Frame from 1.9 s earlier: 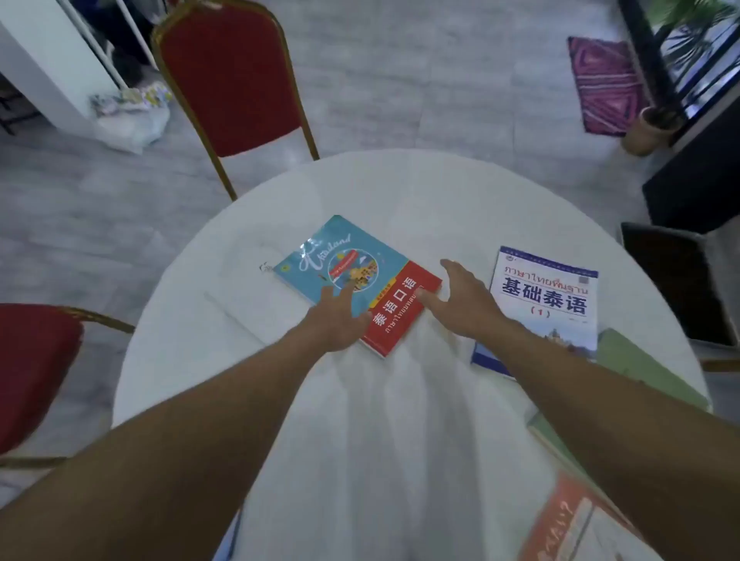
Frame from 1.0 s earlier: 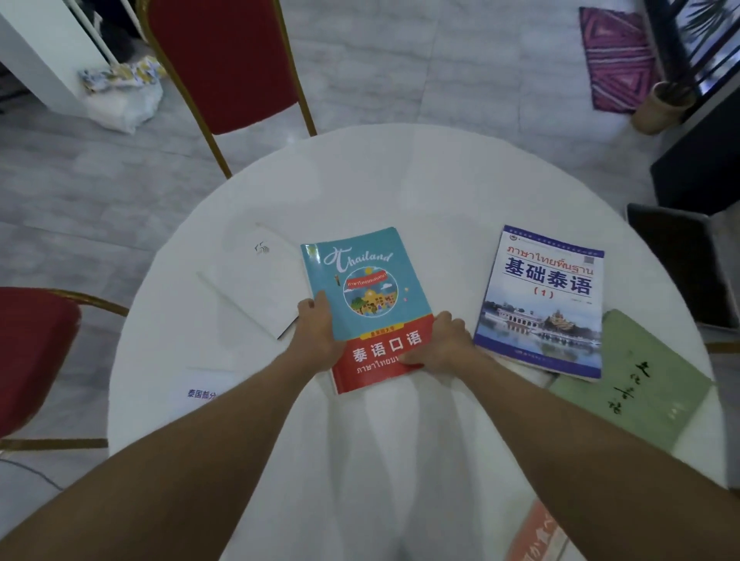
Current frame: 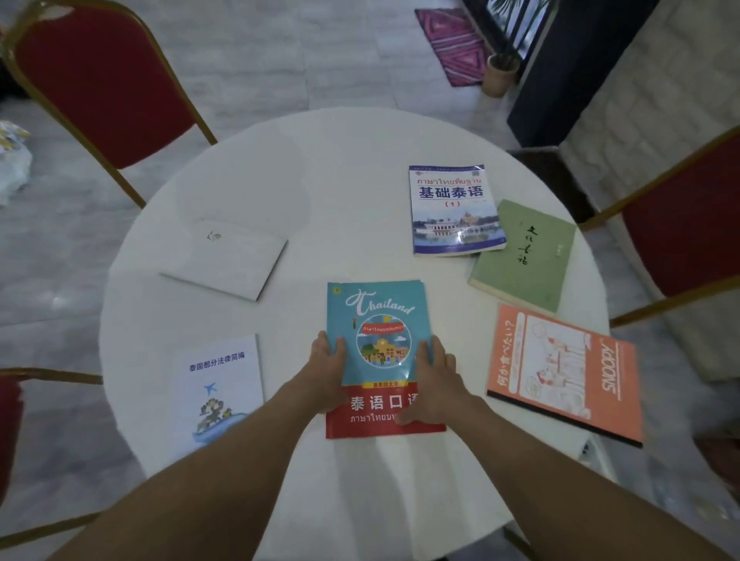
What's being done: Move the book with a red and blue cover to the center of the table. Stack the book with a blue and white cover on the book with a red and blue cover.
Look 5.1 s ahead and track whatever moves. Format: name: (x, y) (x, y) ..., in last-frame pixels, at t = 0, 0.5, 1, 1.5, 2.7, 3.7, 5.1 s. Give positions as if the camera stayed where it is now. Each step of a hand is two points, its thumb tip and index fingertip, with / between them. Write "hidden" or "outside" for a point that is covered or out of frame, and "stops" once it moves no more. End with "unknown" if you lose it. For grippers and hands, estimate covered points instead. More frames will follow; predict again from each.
red and teal-blue Thailand book: (380, 356) (380, 368) (371, 404) (371, 404) (371, 404) hidden hidden
blue and white Thai textbook: (454, 209) (454, 209) (454, 209) (454, 215) (394, 341) (384, 361) (378, 367)
left hand: (352, 394)/(339, 328) (361, 394)/(349, 335) (411, 273)/(396, 249) (441, 238)/(422, 231) (371, 382)/(359, 341) (349, 390)/(333, 349) (468, 388)/(448, 346)
right hand: (392, 417)/(424, 337) (389, 409)/(420, 353) (463, 268)/(479, 254) (480, 246)/(496, 227) (411, 399)/(437, 363) (404, 393)/(432, 355) (517, 373)/(535, 345)

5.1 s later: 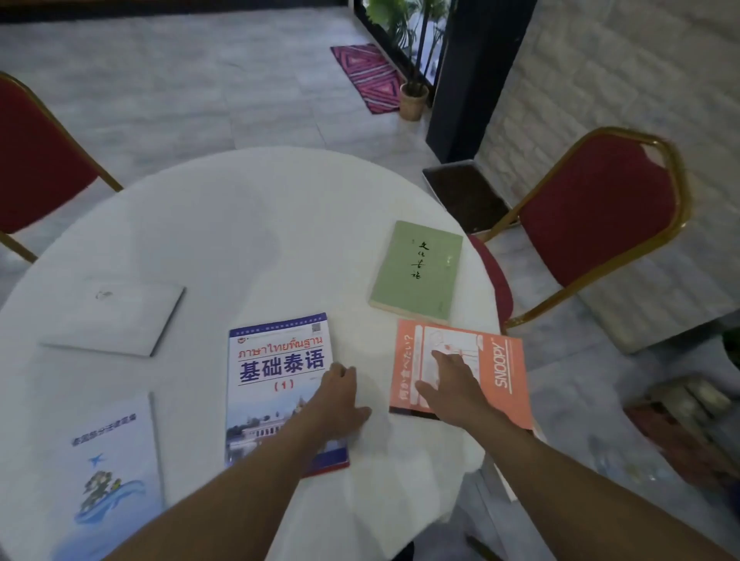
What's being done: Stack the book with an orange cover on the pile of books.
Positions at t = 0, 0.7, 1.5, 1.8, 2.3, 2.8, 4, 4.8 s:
orange Snoopy book: (459, 375) (470, 377) (422, 383) (357, 378) (298, 395) (297, 396) stops
left hand: (373, 404)/(355, 366) (425, 386)/(409, 369) (376, 365)/(343, 333) (312, 357)/(306, 341) (266, 392)/(255, 369) (271, 391)/(249, 365) (265, 396)/(247, 378) (269, 393)/(249, 378)
right hand: (417, 380)/(435, 350) (472, 375)/(487, 332) (442, 375)/(452, 355) (388, 375)/(391, 359) (327, 395)/(344, 384) (327, 407)/(339, 375) (325, 400)/(336, 367) (329, 400)/(341, 361)

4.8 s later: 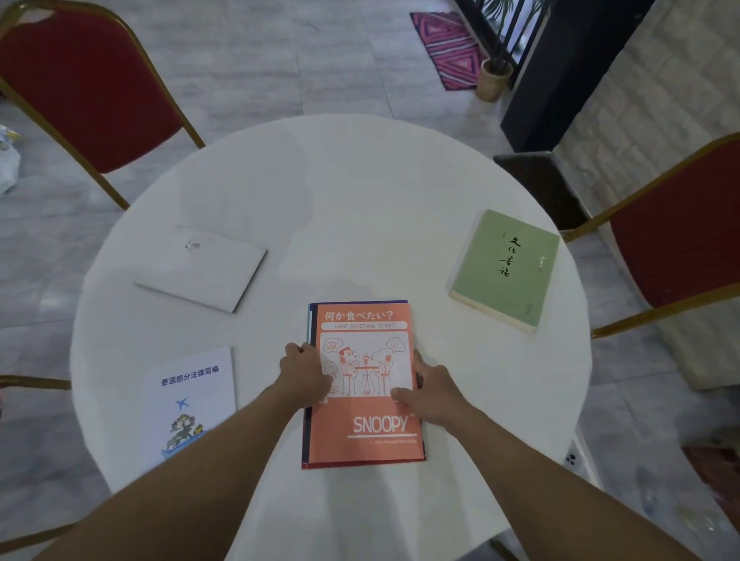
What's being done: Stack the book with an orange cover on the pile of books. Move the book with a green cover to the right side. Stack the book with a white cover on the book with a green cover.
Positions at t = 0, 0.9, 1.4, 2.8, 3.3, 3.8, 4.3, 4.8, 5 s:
green book: (505, 267) (505, 267) (506, 269) (488, 302) stops
white book: (203, 268) (203, 268) (203, 268) (203, 268) (203, 268) (204, 267) (209, 279) (229, 275) (250, 265)
left hand: (331, 369)/(311, 350) (439, 314)/(426, 296) (470, 295)/(460, 278) (373, 337)/(361, 310) (268, 327)/(241, 307) (208, 294)/(180, 294) (202, 307)/(178, 305) (196, 304)/(191, 284) (209, 292)/(212, 268)
right hand: (394, 387)/(407, 349) (506, 329)/(529, 326) (523, 312)/(536, 302) (442, 323)/(461, 293) (336, 316)/(353, 276) (237, 279)/(256, 248) (226, 316)/(258, 266) (234, 318)/(275, 276) (258, 293)/(288, 264)

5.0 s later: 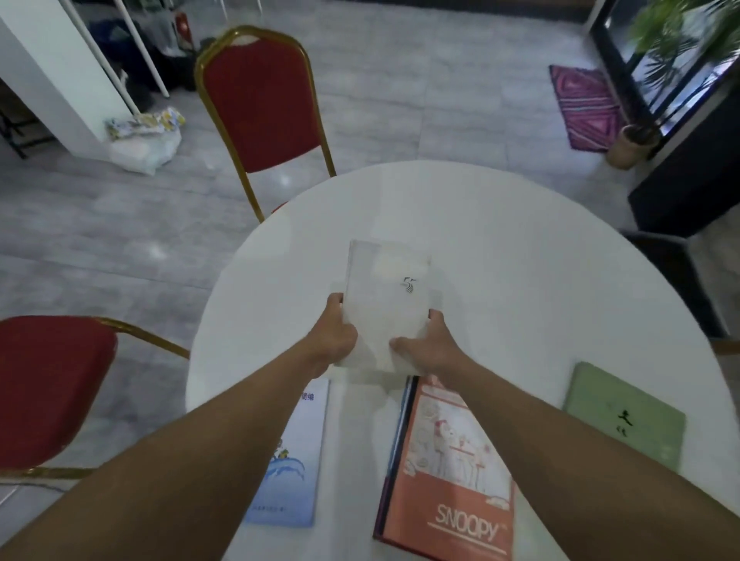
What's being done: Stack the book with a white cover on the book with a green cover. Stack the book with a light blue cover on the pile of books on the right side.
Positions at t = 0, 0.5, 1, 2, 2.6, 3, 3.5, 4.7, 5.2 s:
white book: (386, 307) (553, 384) (635, 456) (654, 460) (654, 460) (654, 460) (654, 460) (654, 460) hidden
light blue illustrated booklet: (291, 453) (291, 453) (291, 453) (291, 453) (291, 453) (306, 447) (293, 445) (571, 455) (664, 476)
left hand: (348, 326)/(354, 301) (518, 390)/(512, 357) (603, 460)/(590, 416) (599, 464)/(584, 411) (422, 415)/(397, 380) (307, 449)/(276, 419) (275, 436)/(251, 420) (533, 432)/(523, 385) (617, 459)/(607, 408)
right hand: (389, 339)/(420, 314) (563, 425)/(586, 406) (644, 497)/(682, 476) (657, 482)/(710, 453) (478, 411)/(494, 373) (356, 432)/(371, 397) (321, 451)/(338, 395) (603, 481)/(598, 440) (693, 503)/(692, 475)

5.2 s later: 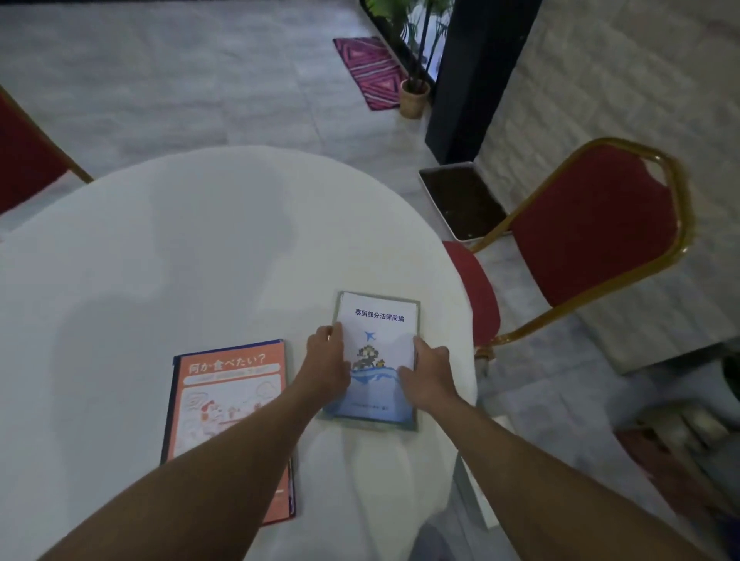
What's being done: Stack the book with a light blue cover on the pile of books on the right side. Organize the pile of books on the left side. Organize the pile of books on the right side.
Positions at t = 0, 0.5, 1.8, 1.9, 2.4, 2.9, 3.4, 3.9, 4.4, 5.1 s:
red and teal-blue Thailand book: hidden hidden hidden hidden (147, 306) (154, 307) (159, 304) (154, 279) (200, 359) (202, 369)
orange Snoopy book: (228, 428) (228, 428) (213, 436) (195, 421) (160, 375) (168, 371) (174, 368) (177, 374) (216, 451) (218, 461)
left hand: (347, 363)/(336, 326) (344, 366)/(334, 334) (179, 409)/(162, 406) (159, 396)/(143, 390) (116, 381)/(75, 347) (118, 384)/(98, 350) (121, 377)/(103, 346) (128, 380)/(115, 359) (170, 441)/(169, 445) (174, 458)/(158, 435)
right hand: (406, 367)/(410, 346) (398, 369)/(414, 347) (234, 410)/(266, 372) (220, 395)/(251, 354) (218, 360)/(210, 328) (228, 362)/(222, 332) (236, 359)/(229, 330) (233, 360)/(236, 329) (255, 424)/(265, 406) (251, 430)/(270, 408)

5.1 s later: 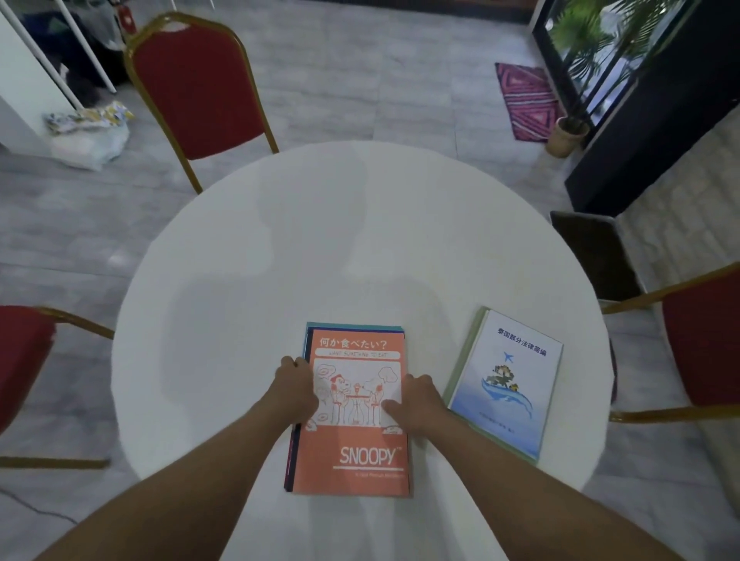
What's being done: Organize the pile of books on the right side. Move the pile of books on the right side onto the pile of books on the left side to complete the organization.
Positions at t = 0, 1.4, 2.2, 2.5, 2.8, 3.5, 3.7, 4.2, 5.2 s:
orange Snoopy book: (353, 409) (382, 405) stops
green book: (465, 356) (508, 392) (547, 332) (546, 336) (550, 335) (548, 334) (547, 333) (540, 325) (533, 356)
light blue illustrated booklet: (508, 379) (515, 392) (537, 380) (536, 380) (539, 381) (534, 380) (533, 378) (520, 397) (519, 425)
left hand: (315, 392)/(306, 368) (487, 391)/(477, 381) (495, 364)/(499, 323) (495, 369)/(502, 323) (496, 368)/(508, 324) (495, 368)/(508, 324) (494, 367)/(505, 322) (489, 373)/(485, 366) (412, 362)/(397, 345)
right hand: (383, 395)/(399, 384) (515, 414)/(526, 411) (540, 395)/(573, 367) (542, 398)/(575, 370) (546, 400)/(580, 370) (544, 400)/(576, 371) (543, 398)/(575, 369) (542, 405)/(545, 399) (466, 371)/(489, 353)

